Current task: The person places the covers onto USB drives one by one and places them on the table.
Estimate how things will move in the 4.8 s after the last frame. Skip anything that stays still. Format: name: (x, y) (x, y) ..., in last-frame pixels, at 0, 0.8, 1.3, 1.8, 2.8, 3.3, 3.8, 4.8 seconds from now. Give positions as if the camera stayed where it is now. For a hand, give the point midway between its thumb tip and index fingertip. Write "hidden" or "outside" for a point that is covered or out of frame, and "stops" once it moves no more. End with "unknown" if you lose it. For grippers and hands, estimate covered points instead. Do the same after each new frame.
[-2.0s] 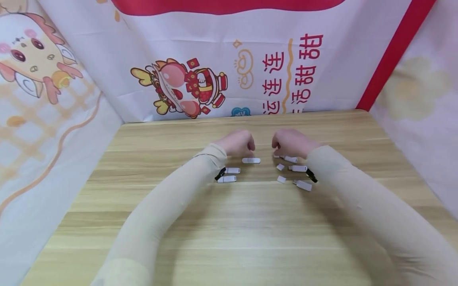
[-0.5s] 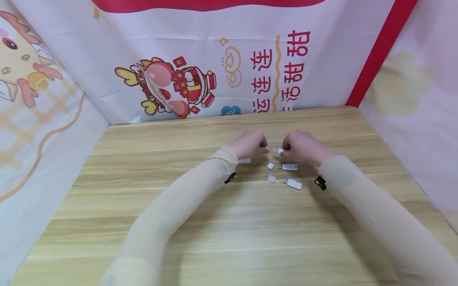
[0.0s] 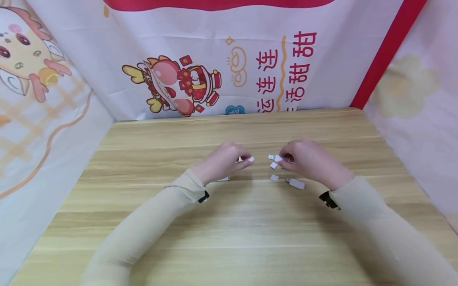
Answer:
white USB cap: (250, 160) (236, 189) (238, 195) (239, 198) (242, 198) (245, 197) (246, 197) (247, 193)
white USB drive: (278, 159) (262, 189) (259, 194) (255, 198) (257, 198) (258, 198) (258, 197) (256, 193)
left hand: (249, 162) (237, 190) (238, 195) (239, 198) (242, 199) (244, 199) (245, 198) (247, 194)
right hand: (276, 163) (260, 190) (256, 196) (253, 199) (254, 200) (253, 200) (254, 199) (253, 195)

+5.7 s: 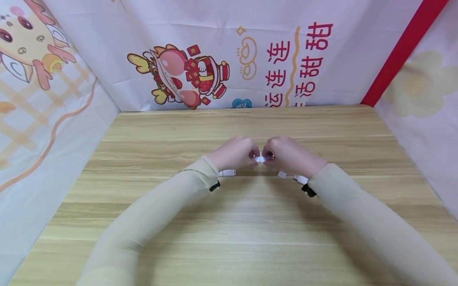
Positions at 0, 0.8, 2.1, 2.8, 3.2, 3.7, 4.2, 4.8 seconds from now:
white USB cap: (281, 162) (281, 162) (281, 162) (287, 161) (287, 162) (283, 155) (257, 161) (247, 195)
white USB drive: (300, 164) (300, 164) (300, 164) (302, 166) (302, 166) (306, 160) (293, 162) (276, 190)
left hand: (254, 161) (252, 163) (282, 159) (281, 161) (281, 161) (278, 157) (256, 163) (246, 195)
right hand: (260, 162) (257, 163) (293, 158) (296, 166) (299, 168) (301, 165) (288, 164) (273, 191)

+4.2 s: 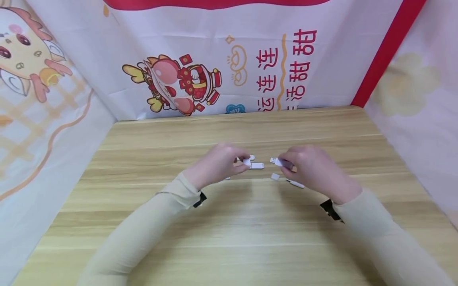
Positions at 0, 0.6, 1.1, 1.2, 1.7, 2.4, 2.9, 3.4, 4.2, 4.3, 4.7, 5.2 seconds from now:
white USB cap: (247, 163) (237, 196) (241, 204) (242, 205) (242, 209) (246, 204) (245, 199) (245, 192) (244, 180) stops
white USB drive: (281, 163) (264, 190) (261, 202) (260, 204) (257, 207) (256, 204) (254, 199) (252, 193) (251, 180) stops
left hand: (247, 165) (237, 197) (241, 205) (241, 206) (242, 209) (245, 204) (244, 201) (243, 195) (241, 182) (241, 183) (240, 183) (255, 173)
right hand: (277, 165) (262, 191) (259, 204) (258, 206) (255, 210) (252, 207) (253, 202) (251, 194) (246, 182) (246, 181) (247, 181) (268, 167)

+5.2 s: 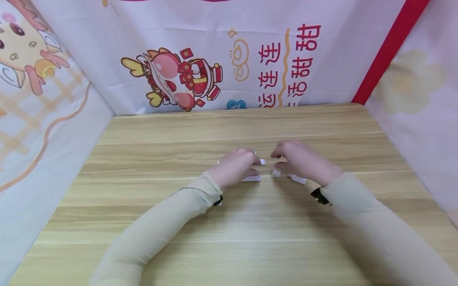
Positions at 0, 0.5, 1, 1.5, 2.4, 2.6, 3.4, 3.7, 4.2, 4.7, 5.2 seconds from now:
white USB cap: (276, 173) (278, 174) (280, 174) (282, 175) (285, 176) (283, 175) (264, 185) (255, 192) (248, 199) (249, 201) (249, 202)
white USB drive: (298, 179) (298, 179) (299, 177) (299, 178) (298, 178) (298, 179) (278, 185) (268, 192) (261, 198) (259, 201) (259, 202)
left hand: (257, 170) (276, 171) (278, 172) (276, 176) (277, 177) (277, 176) (263, 186) (254, 192) (248, 199) (248, 202) (248, 204)
right hand: (270, 163) (298, 171) (296, 181) (298, 182) (296, 182) (295, 183) (277, 188) (267, 194) (261, 199) (259, 203) (259, 204)

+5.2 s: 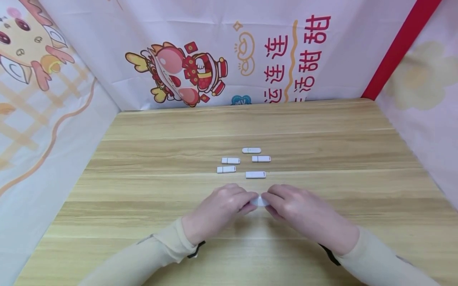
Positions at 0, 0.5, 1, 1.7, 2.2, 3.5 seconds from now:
white USB cap: (254, 201) (254, 199) (255, 199) (256, 202) (256, 202) (258, 185)
white USB drive: (264, 201) (264, 199) (265, 199) (264, 202) (264, 202) (264, 185)
left hand: (253, 202) (254, 200) (255, 199) (256, 203) (257, 204) (252, 185)
right hand: (265, 202) (263, 201) (263, 201) (262, 204) (263, 205) (262, 186)

